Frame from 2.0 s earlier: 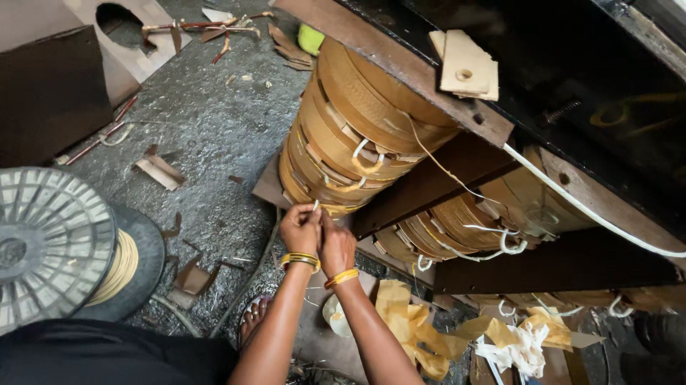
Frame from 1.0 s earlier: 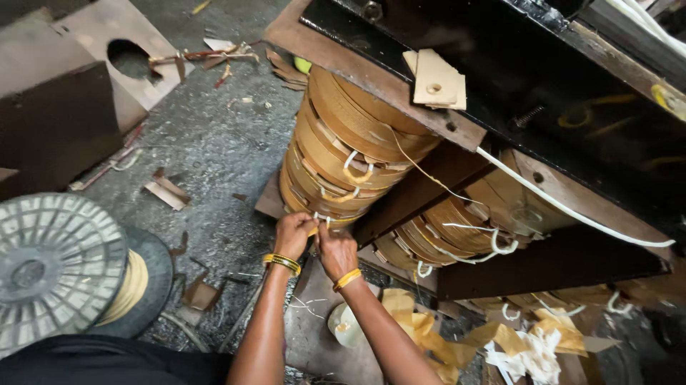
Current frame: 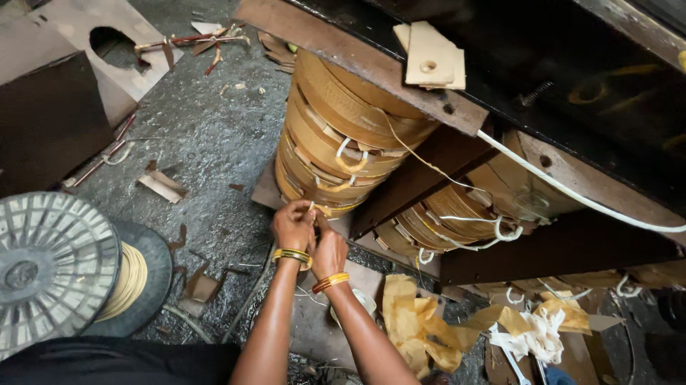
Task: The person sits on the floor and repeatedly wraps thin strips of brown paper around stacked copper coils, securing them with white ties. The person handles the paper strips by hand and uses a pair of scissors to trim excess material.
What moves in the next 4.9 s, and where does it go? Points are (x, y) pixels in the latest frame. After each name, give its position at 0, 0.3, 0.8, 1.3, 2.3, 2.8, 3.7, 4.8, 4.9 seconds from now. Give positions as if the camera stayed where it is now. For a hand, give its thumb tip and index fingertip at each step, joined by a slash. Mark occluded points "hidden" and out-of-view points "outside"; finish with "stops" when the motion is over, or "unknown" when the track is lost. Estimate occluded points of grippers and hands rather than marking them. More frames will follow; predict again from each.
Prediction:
short brown paper strip: (319, 210) (314, 211) (312, 212) (320, 209) (328, 213) (334, 211) stops
left hand: (314, 210)/(311, 203) (307, 209)/(315, 204) (313, 201)/(311, 201) (306, 203)/(310, 200) (321, 206)/(325, 202) (334, 205)/(337, 202) (338, 200)/(338, 195) (324, 211)/(322, 212) (321, 210)/(323, 214)
right hand: (311, 227)/(317, 211) (310, 211)/(305, 220) (315, 227)/(321, 220) (312, 218)/(314, 224) (350, 334)/(357, 318) (350, 232)/(365, 224) (349, 242)/(349, 221) (333, 222)/(331, 214) (330, 221)/(332, 216)

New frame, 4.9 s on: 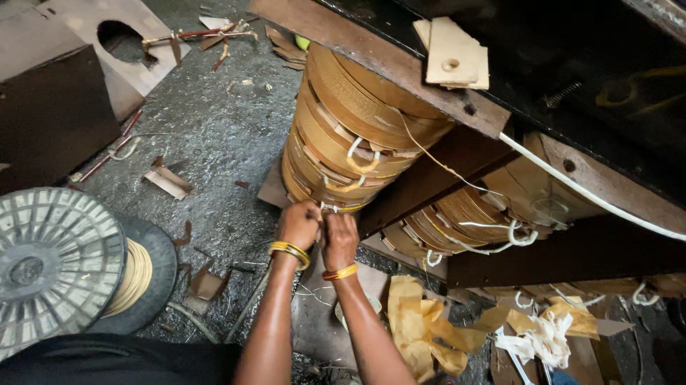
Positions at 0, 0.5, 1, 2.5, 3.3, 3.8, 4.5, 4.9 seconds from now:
long crumpled brown paper sheet: (427, 329) (427, 329) (427, 329) (411, 331) (508, 366) outside outside outside
left hand: (316, 211)/(318, 214) (320, 211)/(322, 207) (325, 203)/(324, 205) (365, 269)/(371, 269) (456, 349)/(448, 341) (486, 349)/(478, 350) (515, 378)/(514, 383) (484, 338)/(481, 346)
right hand: (324, 222)/(327, 217) (331, 213)/(331, 207) (325, 222)/(329, 215) (390, 287)/(393, 288) (533, 369)/(535, 360) outside outside outside

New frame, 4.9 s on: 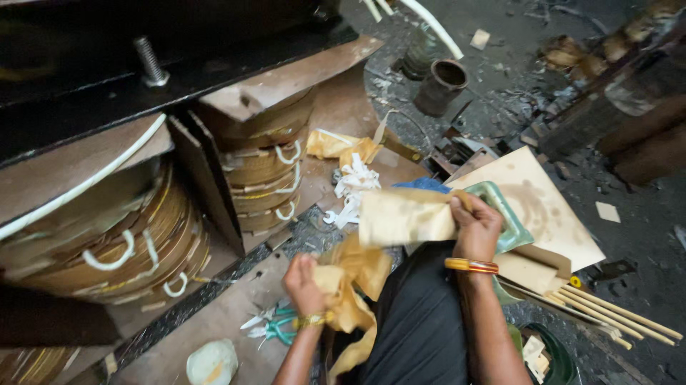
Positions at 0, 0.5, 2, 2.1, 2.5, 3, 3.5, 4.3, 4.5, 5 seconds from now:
long crumpled brown paper sheet: (352, 291) (313, 265) stops
folded brown paper strip: (407, 217) (376, 226) (366, 318) (365, 319) (360, 323) (365, 320) (365, 319) (394, 300) (374, 325) (185, 324)
left hand: (311, 256)/(319, 260) (315, 231)/(330, 218) (326, 319)/(323, 314) (324, 321)/(324, 314) (319, 322)/(316, 305) (309, 327)/(324, 313) (311, 333)/(326, 328) (345, 337)/(350, 325) (350, 353)/(360, 344) outside/(158, 367)
right hand: (445, 205)/(440, 200) (421, 204)/(416, 199) (408, 315)/(402, 306) (408, 316)/(402, 304) (406, 317)/(409, 308) (429, 311)/(414, 307) (430, 310)/(418, 311) (406, 290)/(432, 263) (358, 280)/(364, 229) (275, 348)/(247, 327)

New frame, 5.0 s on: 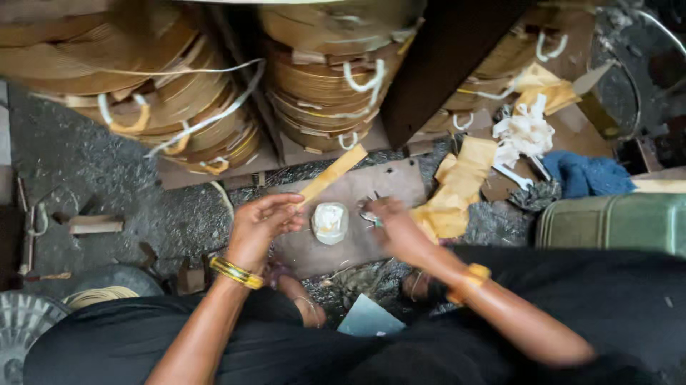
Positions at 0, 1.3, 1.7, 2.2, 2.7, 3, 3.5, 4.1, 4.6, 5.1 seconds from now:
folded brown paper strip: (330, 175) (319, 216) (335, 222) (368, 196) (406, 138) (391, 141) (329, 153) (329, 152) (329, 92) (319, 81)
left hand: (293, 207)/(300, 197) (329, 173)/(330, 169) (342, 181)/(353, 172) (364, 164)/(350, 130) (354, 101)/(350, 76) (355, 89)/(355, 69) (296, 74)/(298, 62) (309, 75)/(305, 64) (317, 87)/(315, 68) (325, 84)/(309, 86)
right hand: (379, 236)/(364, 207) (364, 218)/(360, 200) (371, 199)/(361, 187) (372, 161)/(368, 151) (401, 109)/(394, 104) (386, 109)/(379, 110) (318, 98)/(307, 99) (309, 91)/(298, 86) (321, 93)/(313, 102) (322, 86)/(314, 88)

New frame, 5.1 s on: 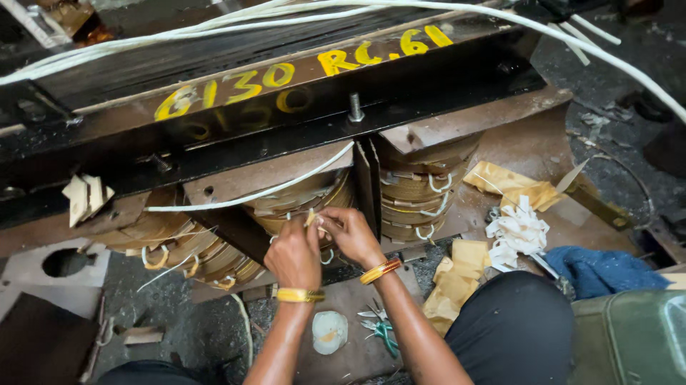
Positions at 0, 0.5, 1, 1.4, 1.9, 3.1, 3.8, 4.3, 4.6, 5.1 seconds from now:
folded brown paper strip: (313, 218) (342, 215) (316, 198) (308, 204) (330, 207) (340, 253) (301, 208) (320, 209) (322, 210) (332, 252)
left hand: (314, 222)/(304, 223) (331, 220)/(329, 216) (342, 206)/(340, 212) (341, 215)/(330, 213) (338, 238)/(325, 226) (339, 240)/(343, 241) (318, 222)/(320, 223) (321, 228)/(317, 218) (326, 235)/(311, 218) (329, 239)/(332, 249)
right hand: (317, 221)/(313, 221) (344, 215)/(351, 215) (343, 213)/(333, 205) (346, 221)/(330, 212) (342, 227)/(325, 218) (357, 229)/(328, 224) (327, 215)/(330, 198) (326, 228)/(323, 213) (323, 228)/(320, 221) (344, 229)/(327, 217)

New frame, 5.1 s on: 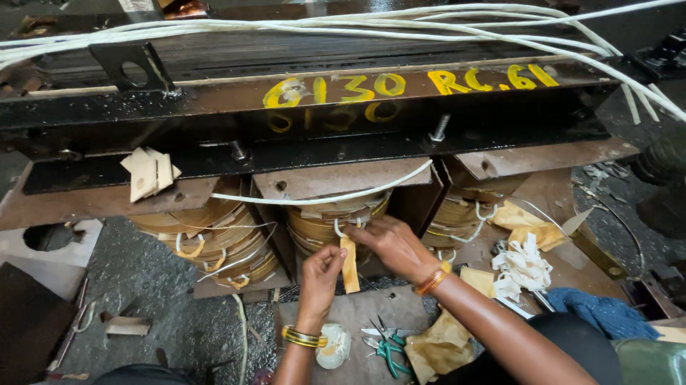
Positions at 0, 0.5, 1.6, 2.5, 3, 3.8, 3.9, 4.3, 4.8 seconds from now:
folded brown paper strip: (349, 263) (343, 250) (347, 225) (337, 244) (349, 221) (356, 229) (361, 227) (391, 230) (393, 232)
left hand: (346, 249)/(348, 260) (333, 250)/(336, 237) (337, 241)/(336, 224) (333, 225)/(341, 242) (339, 226)/(340, 226) (351, 232)/(353, 222) (357, 231)/(362, 224) (378, 237)/(380, 237) (381, 237)/(384, 237)
right hand: (366, 241)/(352, 227) (351, 241)/(358, 238) (342, 235)/(345, 235) (356, 245)/(352, 233) (350, 237)/(362, 234) (357, 224)/(350, 234) (362, 224)/(356, 234) (372, 322)/(373, 293) (357, 380)/(355, 362)

